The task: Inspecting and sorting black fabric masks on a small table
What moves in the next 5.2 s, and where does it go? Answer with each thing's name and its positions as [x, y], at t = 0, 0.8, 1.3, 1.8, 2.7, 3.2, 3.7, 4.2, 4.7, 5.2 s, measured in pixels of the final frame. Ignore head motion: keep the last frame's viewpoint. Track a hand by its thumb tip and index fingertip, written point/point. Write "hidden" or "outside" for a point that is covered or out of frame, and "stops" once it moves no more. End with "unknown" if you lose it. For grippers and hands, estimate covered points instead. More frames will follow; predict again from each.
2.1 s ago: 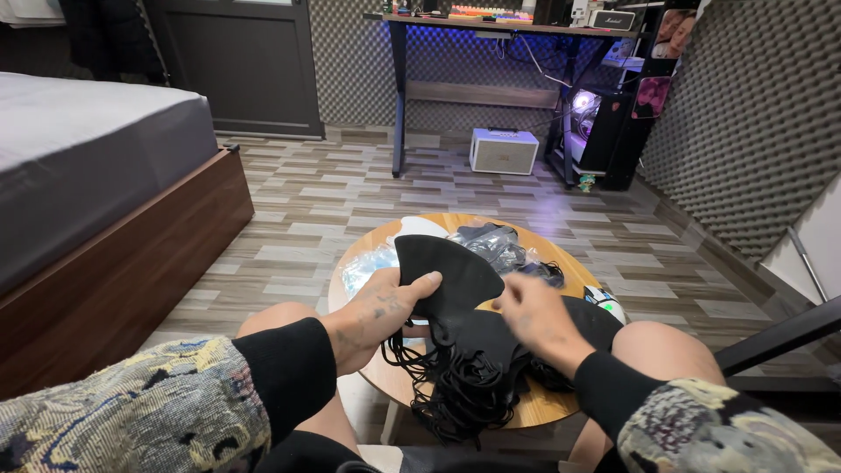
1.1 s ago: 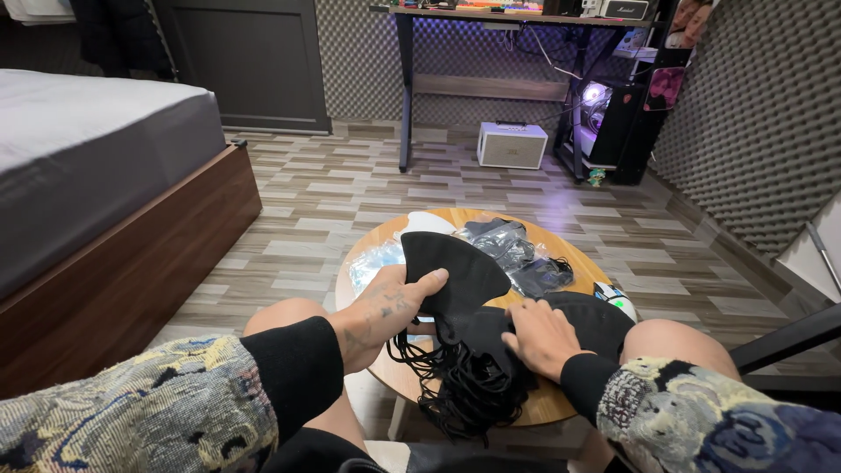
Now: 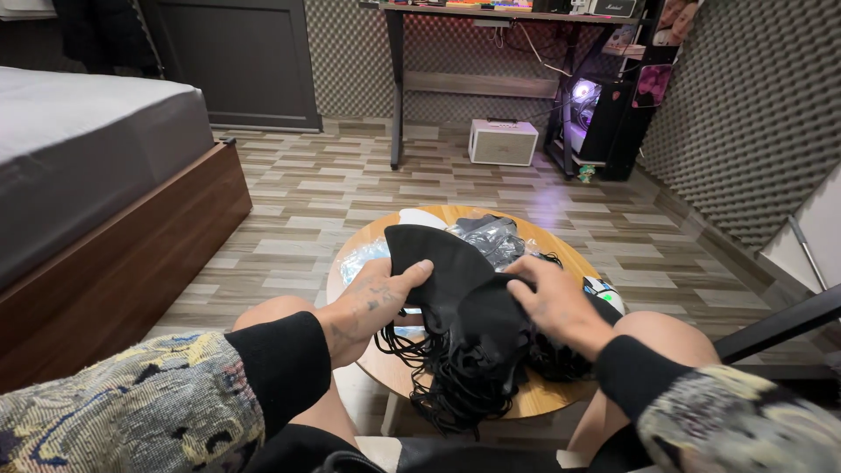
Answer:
stack of black fabric masks: [440, 264] [428, 237] [453, 265] [466, 280] [463, 276] [444, 268] stops
black fabric mask: [493, 313] [466, 281] [463, 269] hidden hidden hidden hidden hidden hidden hidden
black fabric mask: hidden hidden hidden hidden hidden [483, 328] [483, 328] [483, 328] [481, 325] [483, 308]
left hand: [435, 256]/[434, 280] [444, 274]/[445, 291] [424, 199]/[473, 268] [474, 240]/[467, 262] [434, 225]/[453, 245] [440, 266]/[443, 286] [434, 267]/[444, 280] [438, 264]/[440, 284] stops
right hand: [511, 283]/[504, 273] [486, 264]/[495, 260] [482, 252]/[494, 254] [481, 248]/[474, 260] [482, 246]/[472, 260] [503, 272]/[485, 281] [469, 356]/[479, 338] [494, 334]/[502, 316] [493, 337]/[502, 304] [493, 277]/[494, 272]

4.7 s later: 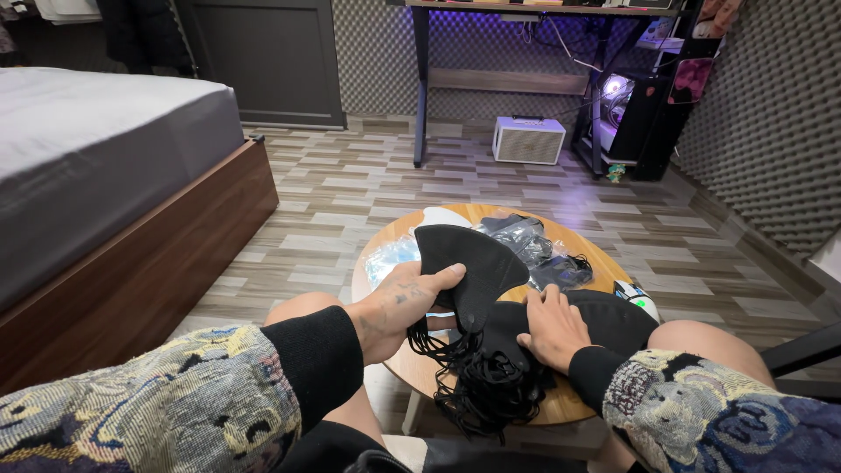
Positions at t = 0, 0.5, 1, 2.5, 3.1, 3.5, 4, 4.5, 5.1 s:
stack of black fabric masks: [473, 265] [469, 263] [457, 253] [484, 263] [493, 268] stops
black fabric mask: [507, 327] [511, 310] [549, 351] [498, 265] hidden hidden hidden hidden hidden
left hand: [470, 264]/[471, 281] [467, 259]/[466, 278] [457, 249]/[455, 266] [473, 204]/[486, 261] [473, 212]/[479, 245] [462, 215]/[470, 221] [459, 214]/[470, 224] [457, 206]/[460, 223] [518, 261]/[507, 283]
right hand: [519, 339]/[529, 306] [521, 278]/[522, 273] [556, 311]/[553, 323] [519, 243]/[523, 246] [523, 237]/[509, 250] [512, 253]/[507, 278] [511, 249]/[505, 277] [508, 251]/[497, 274] [512, 242]/[501, 263]

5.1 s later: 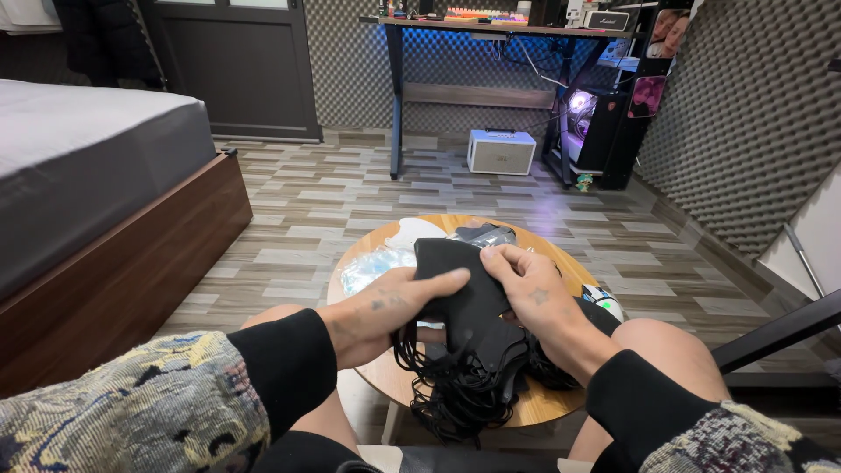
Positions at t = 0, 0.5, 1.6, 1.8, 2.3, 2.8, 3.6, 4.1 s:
stack of black fabric masks: [463, 281] [440, 272] [441, 277] [441, 277] [439, 276] [430, 264] [442, 251] [461, 280]
black fabric mask: hidden [477, 336] [477, 336] [479, 333] [482, 328] [529, 286] [462, 278] [470, 283]
left hand: [484, 267]/[476, 289] [442, 267]/[439, 285] [435, 276]/[436, 291] [437, 276]/[436, 289] [431, 273]/[430, 289] [427, 261]/[423, 273] [462, 282]/[462, 291] [465, 256]/[468, 283]
right hand: [481, 249]/[471, 270] [485, 296]/[481, 304] [486, 352]/[496, 318] [487, 349]/[499, 314] [498, 318]/[500, 307] [560, 268]/[550, 266] [488, 267]/[496, 266] [486, 255]/[493, 251]

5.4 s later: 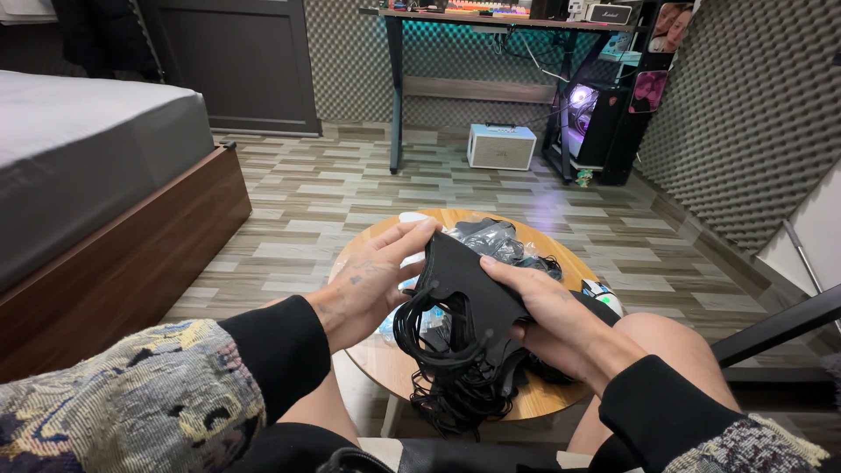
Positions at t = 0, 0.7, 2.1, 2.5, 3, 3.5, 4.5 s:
stack of black fabric masks: [467, 280] [444, 279] [446, 271] [442, 268] [431, 259] [426, 244] [461, 275]
black fabric mask: hidden [478, 334] [478, 334] [482, 326] [524, 292] [458, 290] [467, 277]
left hand: [435, 223]/[444, 227] [436, 273]/[434, 291] [437, 267]/[438, 285] [436, 265]/[436, 283] [427, 252]/[426, 265] [430, 281]/[431, 287] [463, 253]/[465, 285]
right hand: [479, 261]/[471, 285] [489, 302]/[490, 305] [490, 335]/[501, 317] [494, 330]/[507, 311] [558, 283]/[553, 278] [487, 277]/[486, 276] [480, 250]/[482, 262]

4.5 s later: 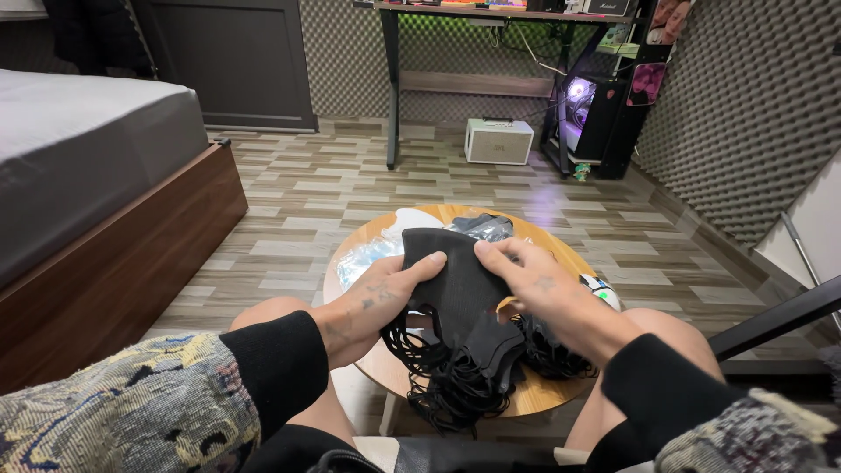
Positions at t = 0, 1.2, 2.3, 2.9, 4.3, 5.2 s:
stack of black fabric masks: [456, 272] [456, 280] [433, 267] [432, 266] [423, 242] [455, 277]
black fabric mask: hidden hidden [474, 331] [480, 323] [464, 290] [463, 285]
left hand: [457, 249]/[460, 281] [432, 211]/[441, 237] [425, 261]/[422, 276] [424, 264]/[429, 273] [457, 266]/[452, 283] [453, 245]/[453, 270]
right hand: [474, 246]/[477, 258] [473, 253]/[462, 277] [488, 344]/[496, 325] [490, 338]/[501, 308] [480, 264]/[488, 264] [475, 249]/[470, 252]

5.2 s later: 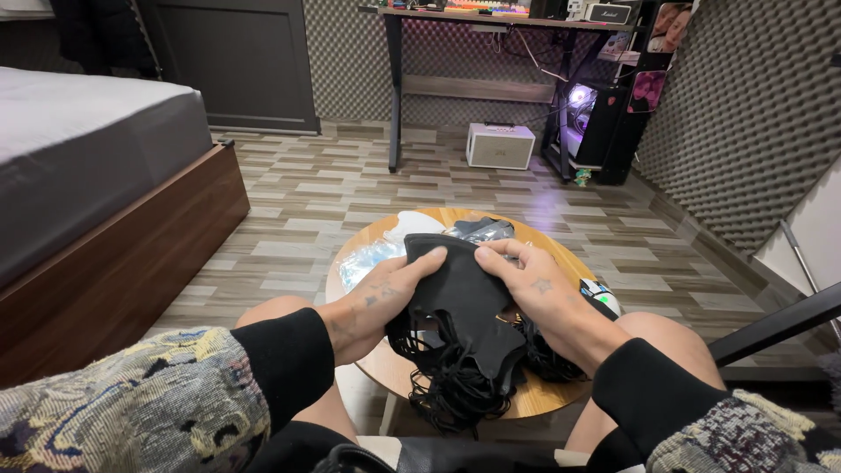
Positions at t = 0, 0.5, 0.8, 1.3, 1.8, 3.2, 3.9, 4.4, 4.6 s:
stack of black fabric masks: [456, 279] [454, 278] [458, 275] [458, 267] [446, 268] [435, 268] [434, 265] [433, 252] [437, 249]
black fabric mask: hidden hidden hidden hidden [484, 340] [473, 335] [530, 309] [467, 308] [468, 300]
left hand: [455, 247]/[454, 272] [428, 222]/[435, 227] [430, 214]/[438, 221] [418, 187]/[440, 216] [449, 266]/[443, 285] [432, 264]/[428, 278] [435, 262]/[429, 278] [452, 273]/[445, 293] [458, 271]/[451, 300]
right hand: [476, 252]/[471, 254] [471, 257]/[466, 279] [475, 251]/[476, 279] [478, 251]/[467, 259] [510, 249]/[484, 270] [487, 347]/[499, 315] [546, 282]/[544, 286] [483, 282]/[482, 279] [484, 279]/[490, 276]

